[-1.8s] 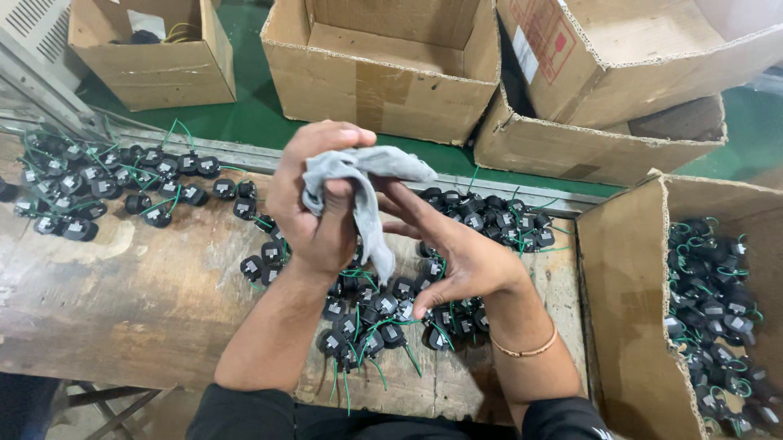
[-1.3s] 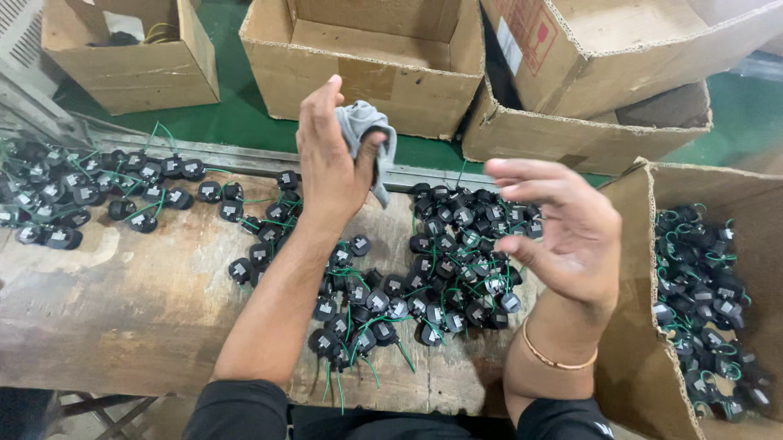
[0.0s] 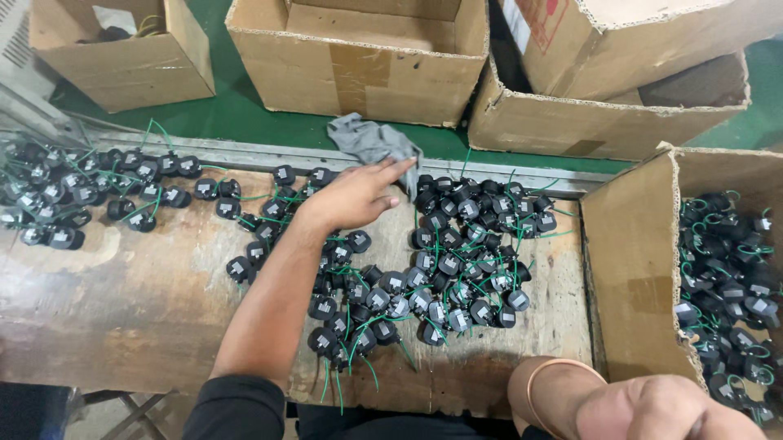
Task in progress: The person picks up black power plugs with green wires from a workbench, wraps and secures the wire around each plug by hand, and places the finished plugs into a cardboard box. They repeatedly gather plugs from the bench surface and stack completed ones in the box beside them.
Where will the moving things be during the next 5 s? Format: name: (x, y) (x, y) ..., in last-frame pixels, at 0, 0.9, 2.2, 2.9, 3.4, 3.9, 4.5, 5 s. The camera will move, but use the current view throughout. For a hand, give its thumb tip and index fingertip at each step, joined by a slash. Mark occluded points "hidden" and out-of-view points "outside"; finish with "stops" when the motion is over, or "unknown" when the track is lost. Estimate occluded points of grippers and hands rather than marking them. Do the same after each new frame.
heap of black plugs with green wires: (76, 188) (76, 188) (112, 183) (278, 209) (319, 239) (319, 239) (301, 250) (284, 254)
cluster of black plugs with green wires: (263, 240) (297, 238) (388, 241) (388, 241) hidden hidden hidden hidden
small cluster of black plugs: hidden hidden hidden (184, 173) (184, 173) (257, 172) hidden hidden
left hand: (398, 200)/(411, 154) (306, 265)/(270, 220) (95, 148)/(24, 134) (284, 218)/(255, 190) (210, 225)/(185, 202) (256, 170)/(250, 149) (262, 231)/(275, 216) (214, 186)/(186, 167)
right hand: (681, 403)/(683, 433) outside (383, 364)/(366, 355) (366, 379)/(353, 369) (362, 379)/(341, 366) (347, 382)/(338, 370) (337, 382)/(330, 373) (337, 380)/(319, 368)

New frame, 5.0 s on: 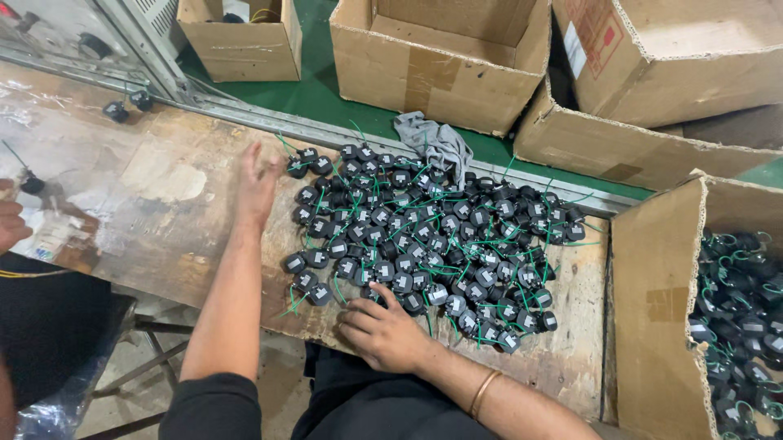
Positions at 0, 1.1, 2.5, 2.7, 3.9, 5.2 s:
bunch of black plugs with looped green wires: hidden hidden (521, 224) (512, 236) (500, 213) (580, 203)
left hand: (282, 153)/(260, 135) (412, 229)/(411, 207) (503, 234)/(508, 223) (511, 226)/(510, 223) (478, 209)/(492, 202) (423, 212)/(416, 196)
right hand: (355, 344)/(341, 329) (512, 233)/(514, 227) (494, 233)/(513, 205) (489, 241)/(515, 215) (481, 277)/(485, 211) (542, 211)/(571, 168)

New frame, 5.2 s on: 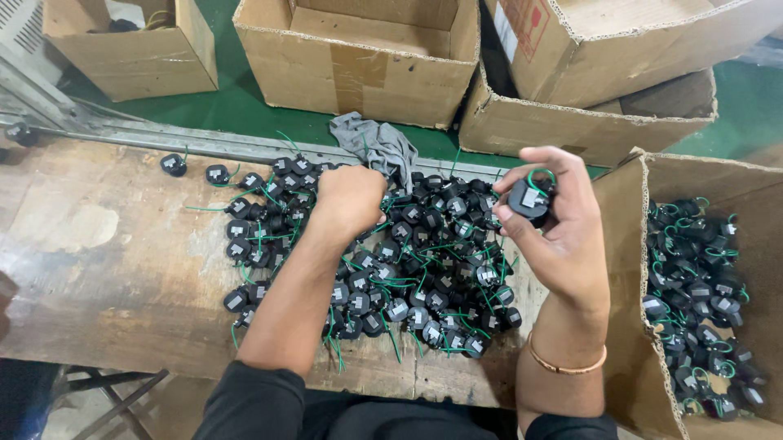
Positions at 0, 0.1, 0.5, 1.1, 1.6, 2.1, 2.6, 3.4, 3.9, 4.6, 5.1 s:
bunch of black plugs with looped green wires: (531, 199) (541, 199) (539, 208) (479, 229) (482, 229) (587, 184) (532, 196) (470, 220) (507, 212) (492, 178) (439, 207)
left hand: (378, 218)/(369, 202) (376, 205)/(373, 197) (394, 215)/(390, 210) (448, 216)/(465, 201) (455, 235)/(430, 205) (355, 186)/(347, 177) (386, 169)/(391, 158) (461, 211)/(438, 192) (385, 203)/(371, 184) (406, 191)/(404, 180) (412, 179)/(421, 162)
right hand: (494, 212)/(518, 163) (513, 208)/(530, 160) (494, 224)/(501, 183) (452, 273)/(467, 216) (446, 274)/(472, 217) (633, 204)/(608, 174) (532, 207)/(514, 158) (429, 238)/(452, 196) (465, 229)/(482, 190) (510, 177)/(505, 147) (436, 221)/(432, 180)

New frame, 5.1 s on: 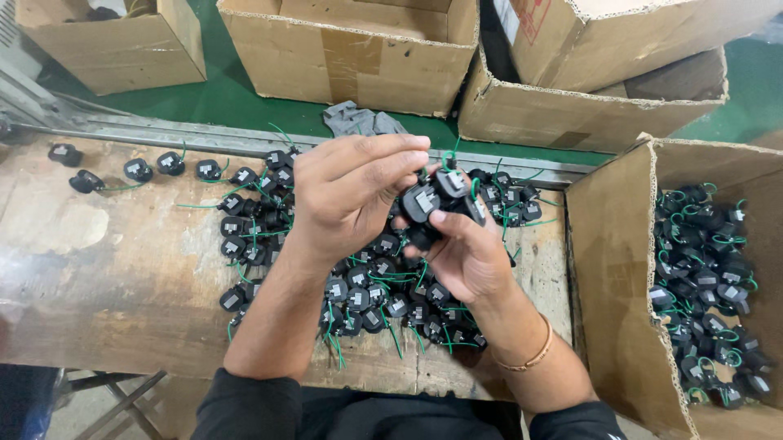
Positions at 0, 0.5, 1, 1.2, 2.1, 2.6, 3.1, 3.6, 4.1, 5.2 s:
bunch of black plugs with looped green wires: (438, 202) (465, 207) (664, 151) (718, 170) hidden hidden hidden hidden hidden hidden
bunch of black plugs with looped green wires: hidden hidden hidden hidden (409, 183) (422, 216) (466, 202) (498, 207) (538, 176) (455, 209)
left hand: (410, 173)/(418, 156) (442, 189)/(414, 181) (392, 195)/(390, 171) (385, 213)/(394, 193) (398, 173)/(412, 166) (426, 191)/(445, 181) (453, 218)/(456, 193) (430, 198)/(415, 179) (401, 192)/(395, 189) (461, 202)/(437, 182)
right hand: (435, 216)/(430, 172) (421, 220)/(458, 171) (674, 163)/(705, 143) (744, 162)/(754, 156) (775, 175)/outside (411, 245)/(408, 212) (445, 223)/(448, 191) (463, 214)/(477, 188) (507, 181)/(516, 148) (441, 229)/(449, 186)

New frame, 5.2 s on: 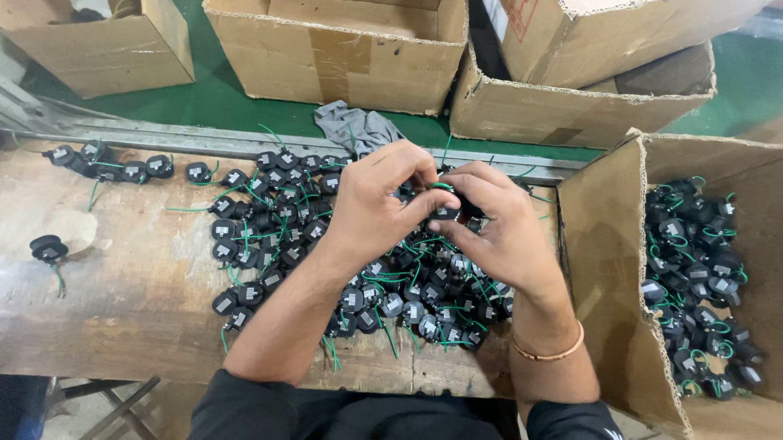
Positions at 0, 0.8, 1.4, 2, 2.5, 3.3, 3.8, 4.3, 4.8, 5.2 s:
bunch of black plugs with looped green wires: (448, 208) (533, 171) (440, 215) (456, 217) (578, 199) (477, 208) (464, 214) (456, 220) (586, 159) (580, 154)
left hand: (454, 201)/(429, 181) (372, 194)/(378, 190) (428, 177)/(444, 163) (443, 194)/(416, 181) (366, 187)/(350, 173) (423, 197)/(430, 188) (427, 192)/(436, 176) (449, 193)/(424, 181) (391, 233)/(409, 208) (375, 203)/(391, 196)
right hand: (434, 227)/(442, 184) (513, 188)/(544, 122) (424, 253)/(421, 193) (425, 246)/(449, 192) (560, 227)/(586, 204) (454, 256)/(435, 173) (435, 245)/(439, 194) (427, 230)/(440, 188) (591, 171)/(605, 135) (607, 156)/(607, 126)

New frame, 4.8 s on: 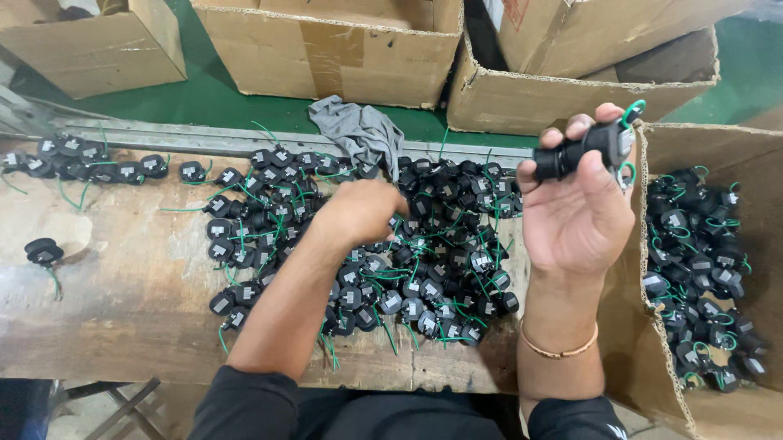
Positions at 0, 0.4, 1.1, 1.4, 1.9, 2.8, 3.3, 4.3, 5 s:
bunch of black plugs with looped green wires: (585, 152) (579, 147) (434, 196) (468, 181) (517, 192) (614, 156) (483, 162) (441, 177) (440, 187)
left hand: (389, 230)/(408, 204) (372, 199)/(388, 192) (410, 158)/(417, 145) (428, 191)/(417, 173) (419, 203)/(393, 198) (382, 228)/(387, 223) (403, 195)/(405, 186) (414, 180)/(403, 168) (421, 192)/(397, 165)
right hand: (590, 163)/(604, 126) (607, 148)/(607, 117) (427, 211)/(424, 156) (438, 205)/(469, 147) (493, 217)/(529, 155) (638, 165)/(653, 128) (488, 175)/(501, 140) (424, 198)/(452, 150) (432, 212)/(457, 154)

